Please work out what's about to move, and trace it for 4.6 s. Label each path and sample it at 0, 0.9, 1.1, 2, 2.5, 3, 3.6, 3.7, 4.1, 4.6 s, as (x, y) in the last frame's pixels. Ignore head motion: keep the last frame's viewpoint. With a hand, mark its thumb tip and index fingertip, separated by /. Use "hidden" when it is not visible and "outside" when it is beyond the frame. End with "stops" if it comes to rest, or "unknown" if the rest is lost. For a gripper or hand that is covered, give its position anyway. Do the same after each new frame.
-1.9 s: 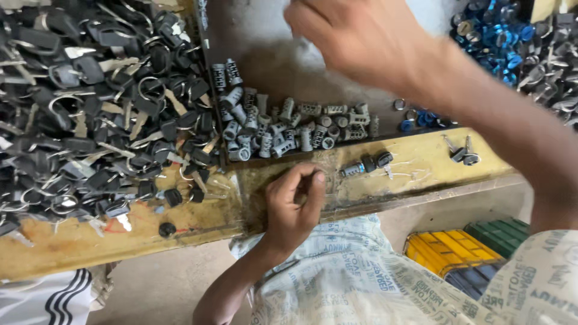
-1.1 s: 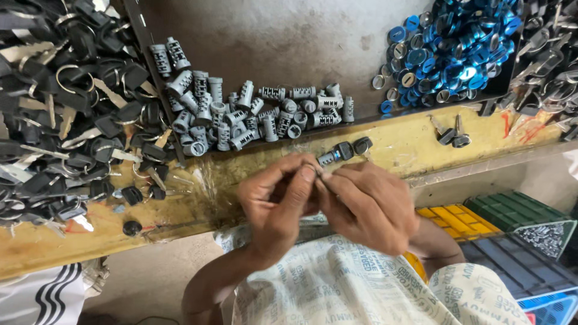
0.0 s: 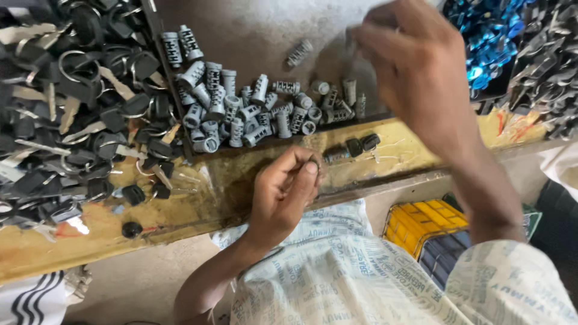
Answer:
grey slotted lock cylinder: (352, 38) (345, 176) (343, 173) (343, 179) (329, 179) (305, 175) (313, 171) (310, 171) (336, 175) (330, 185)
blue keyhole cap: hidden hidden hidden hidden hidden (403, 36) (403, 36) (373, 19) (366, 157) (392, 131)
grey slotted lock cylinder: (300, 52) (193, 20) stops
left hand: (312, 165)/(320, 172) (332, 170)/(336, 173) (333, 168)/(333, 173) (330, 175)/(330, 177) (339, 190)/(323, 170) (301, 169)/(302, 167) (308, 166)/(311, 161) (308, 165)/(311, 160) (329, 176)/(330, 165) (332, 178)/(333, 170)
right hand: (372, 40)/(347, 30) (365, 167)/(345, 160) (362, 167)/(344, 157) (372, 174)/(349, 161) (354, 180)/(337, 155) (425, 41)/(431, 31) (407, 27)/(394, 10) (396, 25)/(384, 13) (370, 155)/(379, 152) (417, 148)/(425, 152)

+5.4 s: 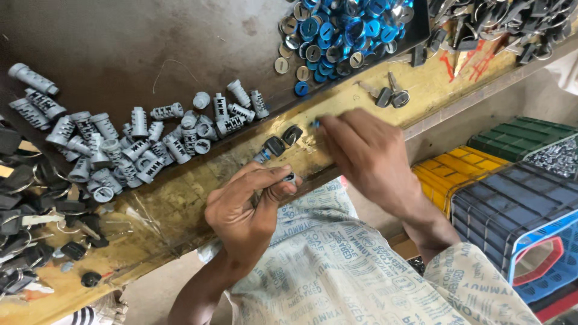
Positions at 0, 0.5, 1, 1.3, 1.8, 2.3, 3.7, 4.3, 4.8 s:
assembled lock cylinder with black keys: (272, 148) (272, 148) (272, 148) (266, 149) (284, 163) (260, 166) hidden hidden hidden
grey slotted lock cylinder: (288, 179) (280, 220) (264, 204) (248, 201) (257, 193) (263, 185) hidden hidden hidden
blue keyhole cap: (316, 124) (281, 211) (265, 200) (251, 197) (260, 189) (264, 181) hidden hidden hidden
left hand: (286, 177)/(285, 169) (290, 214)/(282, 195) (259, 193)/(261, 185) (255, 192)/(255, 183) (266, 192)/(266, 177) (258, 193)/(265, 183) (253, 176)/(263, 187) (242, 169)/(259, 165) (243, 170)/(249, 169)
right hand: (320, 135)/(322, 123) (293, 235)/(294, 201) (283, 212)/(289, 176) (287, 155)/(290, 129) (289, 177)/(293, 163) (264, 189)/(266, 187) outside (259, 76)/(247, 63) outside

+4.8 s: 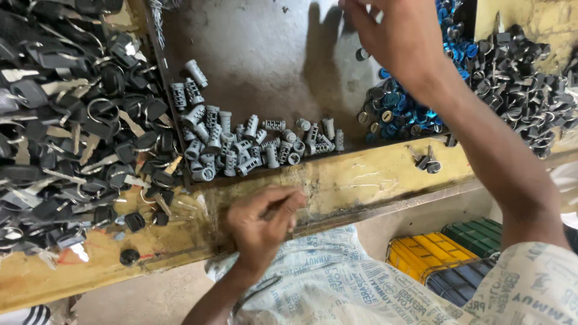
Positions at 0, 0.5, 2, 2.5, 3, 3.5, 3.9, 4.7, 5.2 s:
left hand: (292, 192)/(296, 192) (299, 197)/(302, 196) (297, 189)/(297, 191) (311, 194)/(308, 191) (302, 192)/(303, 190) (297, 197)/(308, 193) (305, 199)/(315, 194) (293, 197)/(299, 189) (298, 200)/(300, 199)

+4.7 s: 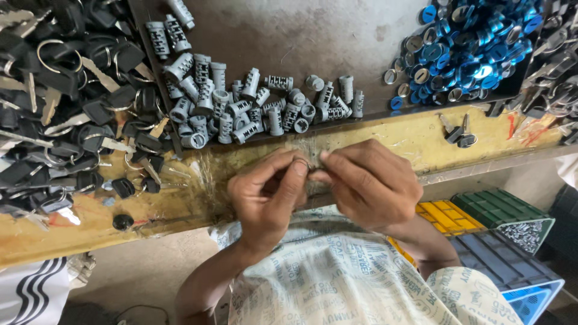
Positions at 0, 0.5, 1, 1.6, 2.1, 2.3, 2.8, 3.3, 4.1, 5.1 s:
grey slotted lock cylinder: hidden (319, 82) (319, 167) (322, 161) (320, 163) (312, 176) (311, 173) (313, 173) (306, 167) (325, 180)
blue keyhole cap: (428, 14) (428, 14) (428, 14) (428, 14) (428, 14) (428, 14) (405, 19) (384, 23) hidden (342, 177)
grey slotted lock cylinder: hidden hidden (276, 60) outside stops
left hand: (298, 166)/(306, 158) (304, 170)/(307, 168) (294, 165)/(308, 172) (301, 161)/(305, 165) (310, 166)/(305, 157) (319, 180)/(309, 165) (308, 169)/(309, 166) (310, 172)/(309, 168) (304, 166)/(303, 162) (327, 174)/(329, 165)
right hand: (323, 161)/(326, 155) (330, 96)/(331, 72) (335, 149)/(330, 139) (328, 163)/(330, 143) (324, 173)/(332, 154) (313, 172)/(330, 163) outside (417, 52)/(396, 22) (369, 94)/(362, 84) (415, 170)/(419, 160)

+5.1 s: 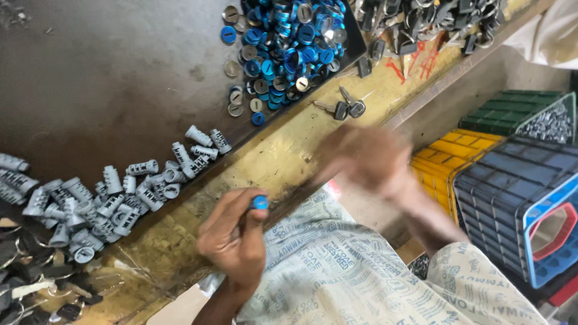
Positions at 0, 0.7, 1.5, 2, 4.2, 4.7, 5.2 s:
grey slotted lock cylinder: (259, 207) (251, 203) (228, 220) hidden (234, 202) (230, 205) (225, 209)
blue keyhole cap: (260, 202) (253, 198) (229, 216) hidden (245, 197) stops
pair of black-headed keys on a ring: (348, 108) (318, 137) hidden hidden (253, 184) (255, 182) (256, 179)
left hand: (258, 201)/(257, 190) (257, 196)/(253, 186) (242, 210)/(238, 199) (248, 229)/(257, 205) (238, 195)/(236, 188) (218, 209)/(226, 199) (229, 210)/(235, 209)
right hand: (333, 156)/(333, 145) (318, 132)/(327, 121) (254, 207)/(264, 195) (262, 218)/(255, 208) unknown

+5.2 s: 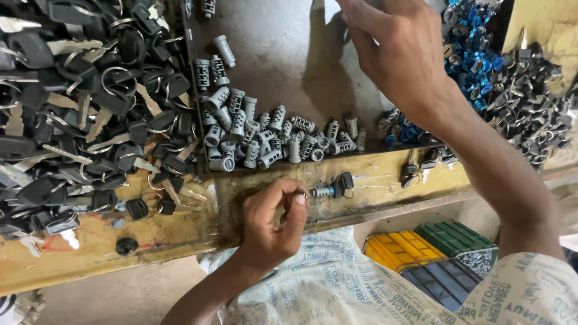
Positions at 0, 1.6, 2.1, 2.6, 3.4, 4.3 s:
left hand: (299, 196)/(302, 198) (324, 181)/(325, 179) (303, 181)/(306, 181) (311, 182)/(310, 185) (327, 186)/(334, 181) (297, 187)/(303, 185)
right hand: (359, 26)/(345, 14) (339, 179)/(333, 171) (337, 44)/(338, 40) outside (341, 186)/(354, 188) (305, 145)/(307, 148)

